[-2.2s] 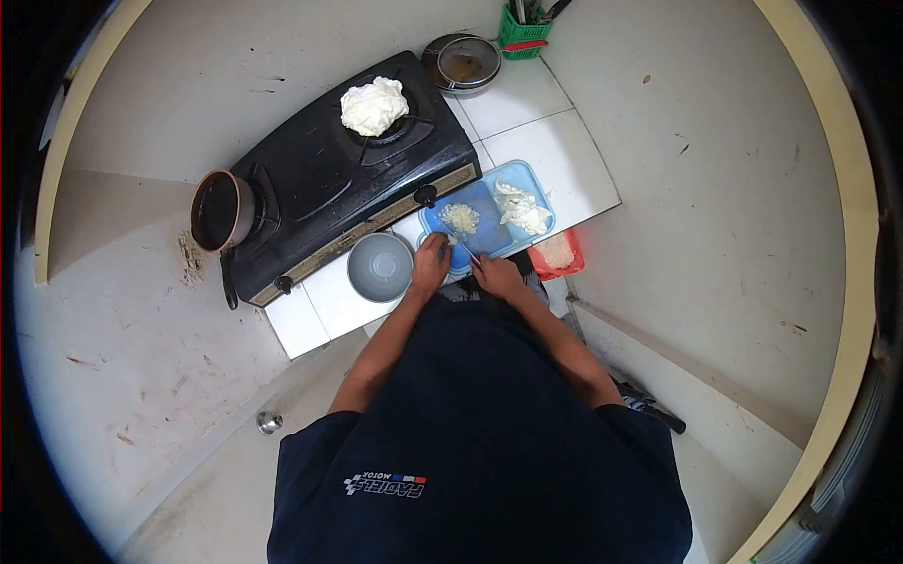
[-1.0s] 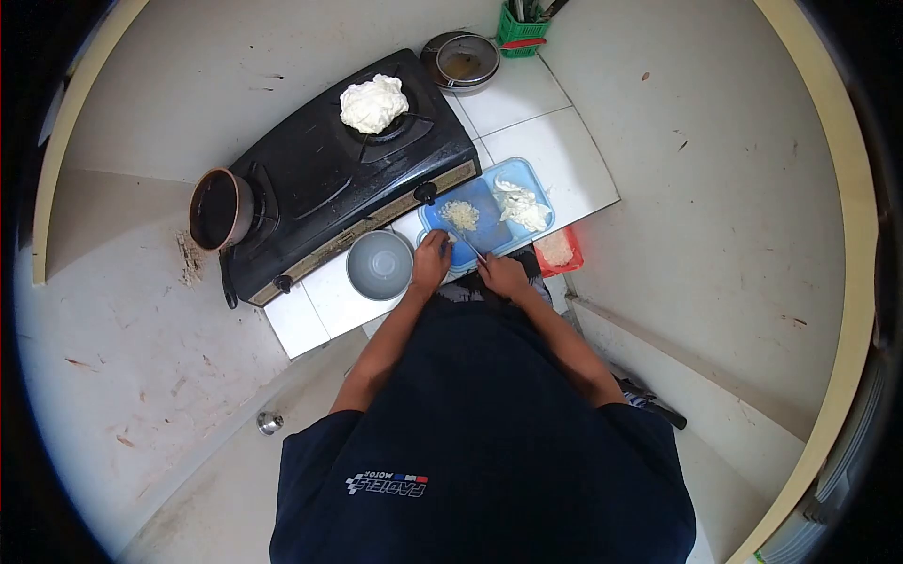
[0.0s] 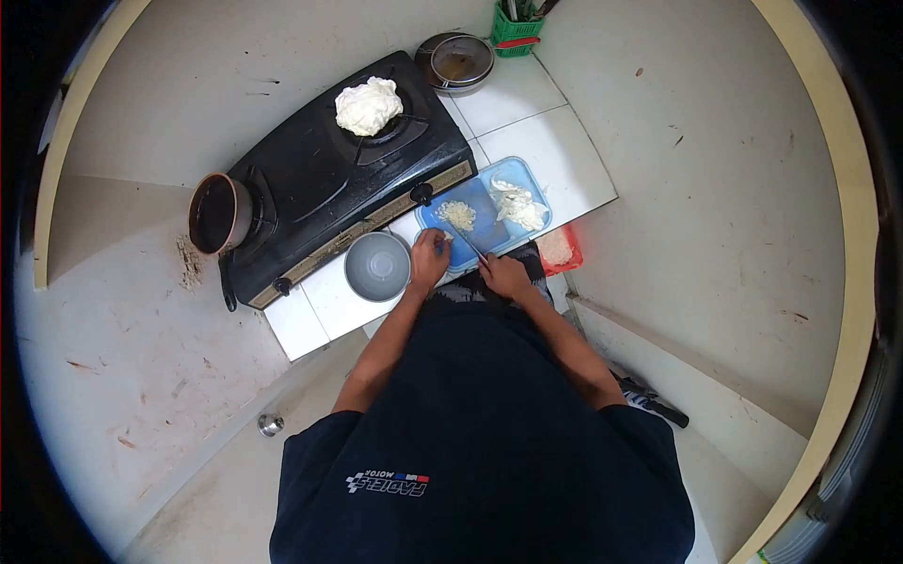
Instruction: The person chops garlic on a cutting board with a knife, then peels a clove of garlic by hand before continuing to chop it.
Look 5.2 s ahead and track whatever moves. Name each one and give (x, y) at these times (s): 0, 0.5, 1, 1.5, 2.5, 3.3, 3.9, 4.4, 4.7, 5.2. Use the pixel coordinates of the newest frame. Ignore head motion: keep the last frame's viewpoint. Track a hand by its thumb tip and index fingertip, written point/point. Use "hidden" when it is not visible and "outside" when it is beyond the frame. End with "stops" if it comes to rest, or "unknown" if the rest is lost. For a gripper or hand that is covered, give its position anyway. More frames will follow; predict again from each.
small kitchen knife: (480, 254) (480, 257) (475, 258) (466, 254) stops
right hand: (480, 265)/(492, 263) (479, 268)/(490, 267) (476, 271)/(486, 270) (465, 264)/(478, 262) (467, 266)/(480, 263) (463, 264)/(475, 261) (468, 267)/(481, 266) (460, 265)/(473, 263) (465, 269)/(477, 268) (465, 270)/(477, 268)

